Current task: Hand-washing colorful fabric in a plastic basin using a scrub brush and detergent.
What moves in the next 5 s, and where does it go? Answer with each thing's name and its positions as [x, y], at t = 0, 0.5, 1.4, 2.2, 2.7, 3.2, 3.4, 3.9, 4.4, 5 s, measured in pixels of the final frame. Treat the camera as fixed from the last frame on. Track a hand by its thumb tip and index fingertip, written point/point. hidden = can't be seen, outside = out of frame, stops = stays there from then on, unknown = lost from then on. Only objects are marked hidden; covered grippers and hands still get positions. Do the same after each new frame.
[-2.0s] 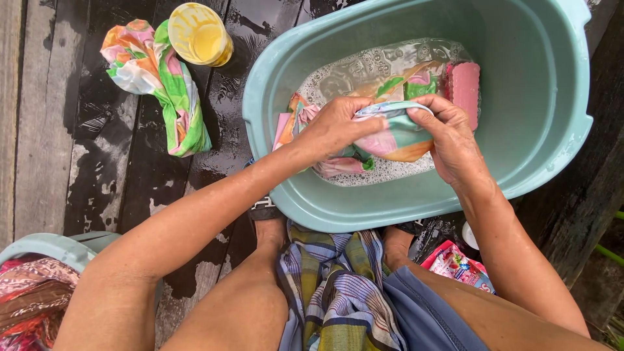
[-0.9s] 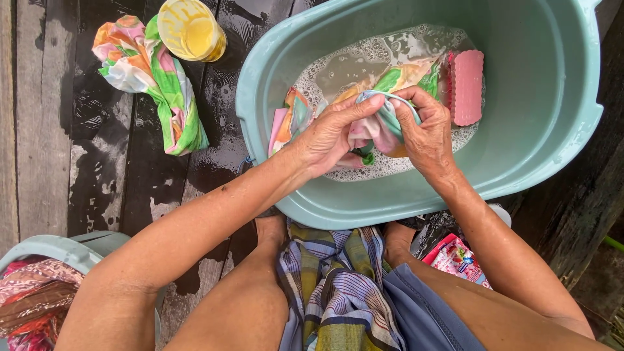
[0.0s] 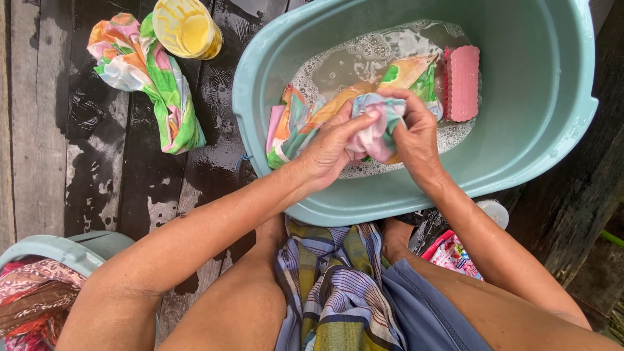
floral cloth with pink, green and teal patches: [369, 119] [414, 97] [380, 103] [365, 114] [366, 118] [365, 128] [359, 130] [404, 39] [417, 88] [367, 86]
pink scrub brush: [462, 83] [462, 83] [319, 126] [425, 67] [424, 61] [429, 78] [437, 94] hidden hidden [415, 81]
left hand: [371, 113]/[373, 98] [345, 134]/[357, 104] [305, 155]/[306, 151] [300, 161]/[310, 150] [298, 163]/[308, 154] [294, 162]/[292, 165] [291, 169]/[291, 157] [280, 51]/[287, 41] [289, 88]/[296, 62] [307, 138]/[323, 121]
right hand: [389, 114]/[381, 96] [539, 60]/[530, 68] [332, 136]/[317, 108] [415, 78]/[410, 50] [410, 73]/[406, 48] [417, 84]/[416, 63] [441, 78]/[440, 81] unknown

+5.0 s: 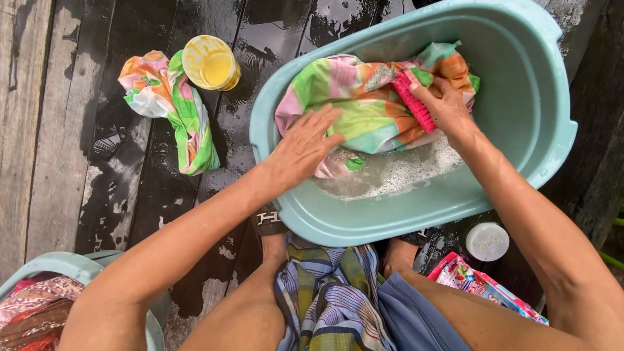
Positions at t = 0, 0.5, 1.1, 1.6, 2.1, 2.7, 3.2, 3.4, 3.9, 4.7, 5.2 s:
floral cloth with pink, green and teal patches: [371, 105] [382, 101] [367, 112] [398, 109] [403, 115] [398, 117] [399, 112] [378, 118] [371, 130] [386, 106] [428, 115]
pink scrub brush: [415, 100] [395, 145] [432, 86] [337, 141] [348, 136] [323, 157] [317, 158] [421, 90] [402, 113] [469, 132] [565, 74]
left hand: [316, 153]/[331, 137] [320, 128]/[322, 112] [320, 169]/[314, 147] [318, 191]/[307, 173] [310, 181]/[305, 168] [300, 189]/[295, 180] [302, 193]/[295, 186] [290, 202]/[283, 194] [297, 199]/[289, 189] [322, 134]/[321, 128] [358, 165]/[339, 139]
right hand: [414, 88]/[428, 75] [392, 150]/[402, 131] [433, 80]/[449, 52] [339, 156]/[326, 132] [338, 150]/[330, 132] [327, 172]/[316, 146] [318, 179]/[306, 153] [412, 108]/[406, 86] [395, 121]/[387, 103] [490, 118]/[464, 114] [619, 46]/[597, 33]

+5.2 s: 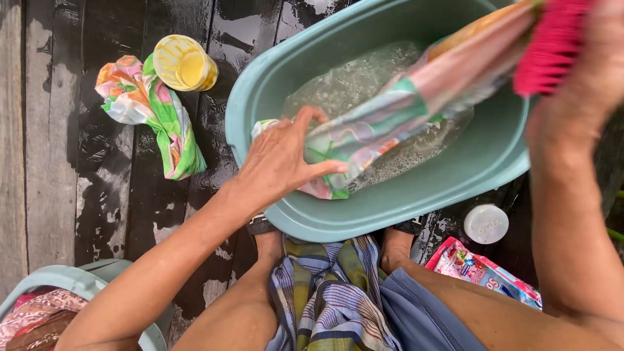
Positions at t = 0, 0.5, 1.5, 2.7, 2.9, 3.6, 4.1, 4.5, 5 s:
floral cloth with pink, green and teal patches: [409, 102] [348, 118] [347, 126] [411, 75] [402, 87] [364, 99] [363, 103] [342, 125] [348, 121]
pink scrub brush: [554, 47] [397, 66] [415, 53] [470, 103] [462, 93] [306, 134] [296, 135] [374, 83] [404, 83]
left hand: [339, 161]/[319, 134] [296, 173]/[293, 165] [297, 186]/[289, 175] [358, 142]/[353, 98] [338, 121]/[348, 114] [281, 162]/[279, 142] [273, 168]/[274, 159] [280, 173]/[278, 163] [271, 128]/[279, 134]
right hand: [611, 12]/outside [383, 86]/[369, 63] [400, 74]/[394, 49] [504, 83]/[460, 91] [487, 69]/[454, 78] [315, 146]/[308, 117] [300, 159]/[282, 133] [364, 98]/[360, 71] [397, 80]/[415, 73]

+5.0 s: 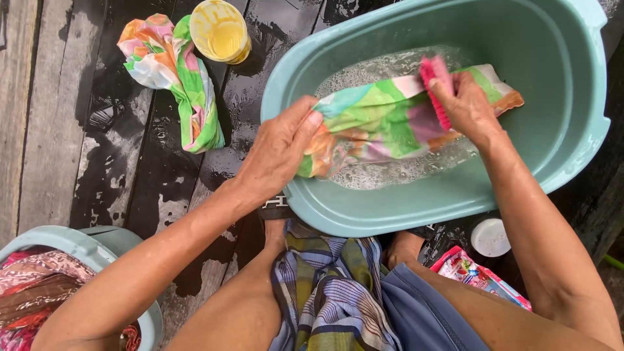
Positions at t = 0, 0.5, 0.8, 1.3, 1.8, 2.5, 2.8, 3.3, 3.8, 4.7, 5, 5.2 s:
floral cloth with pink, green and teal patches: [390, 119] [363, 125] [365, 139] [379, 127] [126, 153] [237, 87] stops
pink scrub brush: [438, 90] [392, 96] [404, 82] [472, 76] [596, 80] [432, 139] [456, 111] [449, 75] [453, 64] [188, 183] stops
yellow detergent tub: [220, 32] [220, 32] [220, 32] [220, 32] [220, 32] [220, 32] [220, 32] [220, 32] [220, 32] [264, 20] outside [518, 60]
white round lid: [491, 237] [491, 237] [491, 237] [491, 237] [491, 237] [491, 237] [491, 237] [491, 237] [493, 225] [495, 211] outside outside
left hand: [319, 115]/[323, 122] [310, 178]/[306, 179] [312, 189]/[308, 184] [334, 170]/[346, 123] [277, 123]/[287, 120] outside outside [415, 125]/[413, 95] [435, 78]/[457, 49] [272, 37]/outside [457, 53]/outside [479, 106]/outside
right hand: [434, 85]/[450, 81] [414, 87]/[412, 56] [396, 93]/[403, 55] [463, 81]/[504, 40] [582, 82]/[597, 61] [426, 126]/[458, 91] outside [429, 99]/[463, 61] [520, 51]/[501, 40] [478, 221]/[513, 193] [610, 239]/outside [600, 180]/outside

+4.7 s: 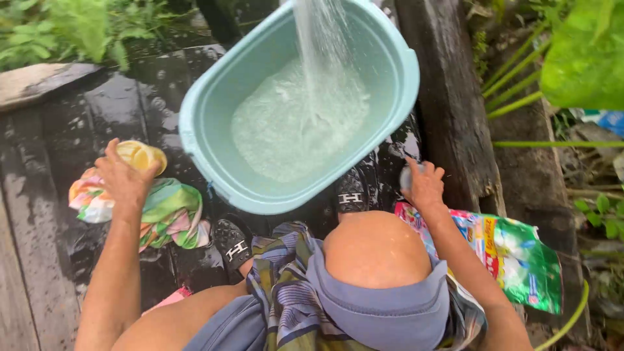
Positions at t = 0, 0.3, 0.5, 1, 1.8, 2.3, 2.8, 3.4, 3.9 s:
yellow detergent tub: [141, 158] [166, 105] [179, 130] [185, 139] [199, 134] [205, 135] [244, 143] [402, 162] [399, 174]
white round lid: [409, 177] [458, 135] [313, 105] [212, 110] [210, 125] [218, 129] [257, 133] [407, 157] [404, 171]
left hand: [158, 164]/[111, 142] [219, 120]/[103, 59] [244, 140]/[119, 74] [251, 140]/[136, 76] [171, 109]/[220, 114] [186, 112]/[210, 118] [224, 119]/[262, 137] [239, 172]/[239, 152] [300, 133]/[287, 107]
right hand: [403, 193]/[407, 157] [438, 153]/[477, 103] [324, 139]/[308, 34] [214, 139]/[200, 77] [217, 149]/[196, 92] [223, 142]/[218, 94] [254, 142]/[247, 96] [392, 173]/[405, 137] [318, 98]/[315, 71]

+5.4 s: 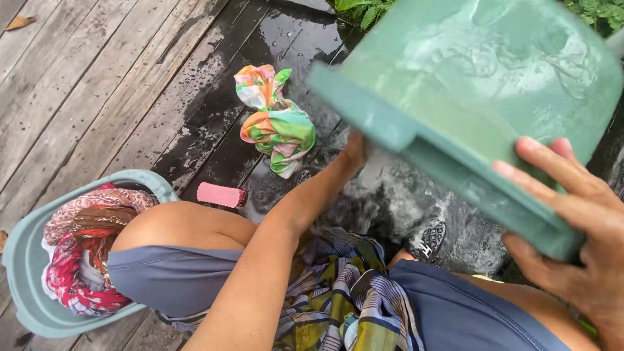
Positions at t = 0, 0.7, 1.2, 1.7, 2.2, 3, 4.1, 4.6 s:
floral cloth with pink, green and teal patches: [280, 135] [300, 138] [425, 68] [465, 169] [465, 169] [471, 169] [454, 227] [454, 227]
twisted green and orange floral cloth: [261, 88] [261, 88] [261, 88] [284, 100] [441, 59] [428, 192] [586, 178] [527, 184]
teal plastic wash basin: [473, 112] [492, 155] [484, 162] [488, 163] [496, 189] stops
left hand: [362, 126]/[348, 123] [308, 128]/[302, 108] [425, 25]/[423, 24] [311, 125]/[285, 96] [439, 46]/[439, 6] [423, 206]/[423, 197] [514, 182]/[526, 134] [540, 209]/[538, 196]
right hand: [506, 224]/[508, 172] [572, 219]/[595, 206] [557, 225]/[592, 211] [561, 227]/[602, 215] [474, 213]/[505, 179] [481, 222]/[489, 213] [598, 189]/[518, 165] [532, 160]/[501, 156]

